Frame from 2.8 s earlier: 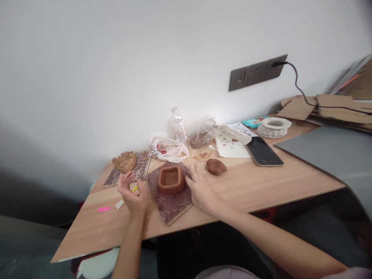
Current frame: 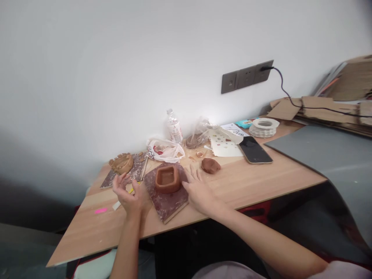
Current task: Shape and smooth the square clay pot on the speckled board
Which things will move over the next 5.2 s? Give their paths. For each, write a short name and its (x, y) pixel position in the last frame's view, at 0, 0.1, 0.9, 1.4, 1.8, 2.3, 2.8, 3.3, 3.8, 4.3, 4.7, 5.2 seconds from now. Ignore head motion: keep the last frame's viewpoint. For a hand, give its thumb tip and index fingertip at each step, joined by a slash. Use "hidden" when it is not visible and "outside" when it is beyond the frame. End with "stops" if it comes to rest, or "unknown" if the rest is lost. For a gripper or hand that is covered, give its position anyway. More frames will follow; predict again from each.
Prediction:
right hand: (191, 187)/(182, 181) (198, 173)/(189, 171) (205, 155)/(201, 157) (192, 185)/(176, 188) (193, 181)/(177, 191) (196, 179)/(181, 190) (188, 205)/(181, 183) (185, 203)/(180, 185) (181, 206)/(177, 188) (187, 207)/(177, 197) (183, 189)/(168, 194) (180, 190)/(168, 196)

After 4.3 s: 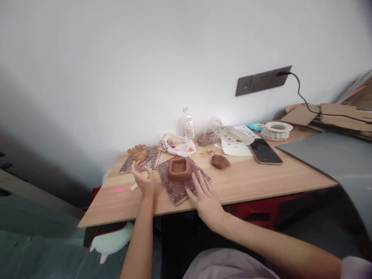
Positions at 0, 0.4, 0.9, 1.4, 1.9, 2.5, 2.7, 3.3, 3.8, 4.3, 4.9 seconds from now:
right hand: (195, 193)/(187, 184) (193, 177)/(179, 179) (190, 178)/(179, 182) (190, 181)/(181, 185) (183, 180)/(174, 182) (187, 178)/(176, 182) (203, 176)/(191, 179) (213, 153)/(210, 152) (208, 160)/(196, 161) (199, 171)/(188, 179) (199, 173)/(187, 181)

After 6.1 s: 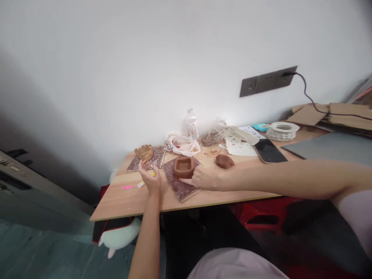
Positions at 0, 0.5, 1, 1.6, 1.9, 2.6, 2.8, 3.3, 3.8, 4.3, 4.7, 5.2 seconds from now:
left hand: (154, 165)/(142, 159) (153, 166)/(141, 160) (154, 165)/(141, 159) (155, 164)/(142, 158) (155, 164)/(143, 157) (155, 163)/(142, 157) (155, 163)/(142, 157) (155, 163)/(143, 157) (155, 164)/(143, 157) (160, 166)/(149, 159) (161, 145)/(155, 139) (164, 149)/(157, 143)

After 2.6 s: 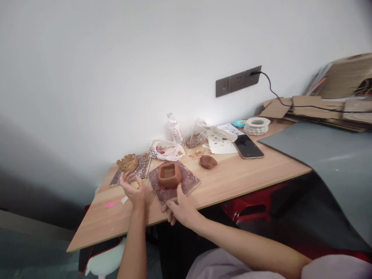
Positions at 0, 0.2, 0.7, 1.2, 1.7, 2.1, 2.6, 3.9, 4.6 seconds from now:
left hand: (138, 176)/(123, 171) (138, 176)/(123, 171) (138, 176)/(123, 172) (139, 176)/(124, 171) (143, 178)/(130, 172) (141, 156)/(134, 151) (146, 160)/(138, 154) (141, 160)/(132, 154) (137, 161)/(128, 156)
right hand: (168, 203)/(180, 184) (167, 202)/(178, 184) (168, 201)/(181, 183) (170, 196)/(183, 178) (189, 177)/(182, 174) (178, 165)/(172, 173) (177, 169)/(174, 176) (176, 162)/(176, 170) (171, 167)/(161, 169)

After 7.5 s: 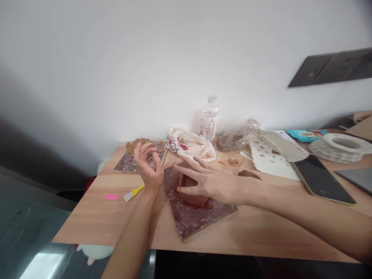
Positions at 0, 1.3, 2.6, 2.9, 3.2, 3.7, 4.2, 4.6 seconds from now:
right hand: (199, 189)/(178, 192) (194, 171)/(178, 177) (194, 164)/(180, 172) (194, 164)/(181, 172) (195, 164)/(180, 171) (206, 168)/(200, 178) (204, 174)/(201, 179) (206, 179)/(200, 185)

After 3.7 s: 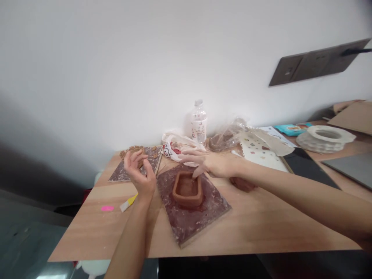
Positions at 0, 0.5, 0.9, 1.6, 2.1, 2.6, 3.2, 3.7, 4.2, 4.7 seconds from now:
right hand: (198, 171)/(194, 181) (196, 177)/(195, 182) (199, 182)/(194, 189) (198, 192)/(196, 197) (239, 159)/(228, 161) (232, 165)/(225, 166) (218, 187)/(199, 184) (209, 173)/(190, 175) (202, 176)/(188, 174) (199, 170)/(190, 173)

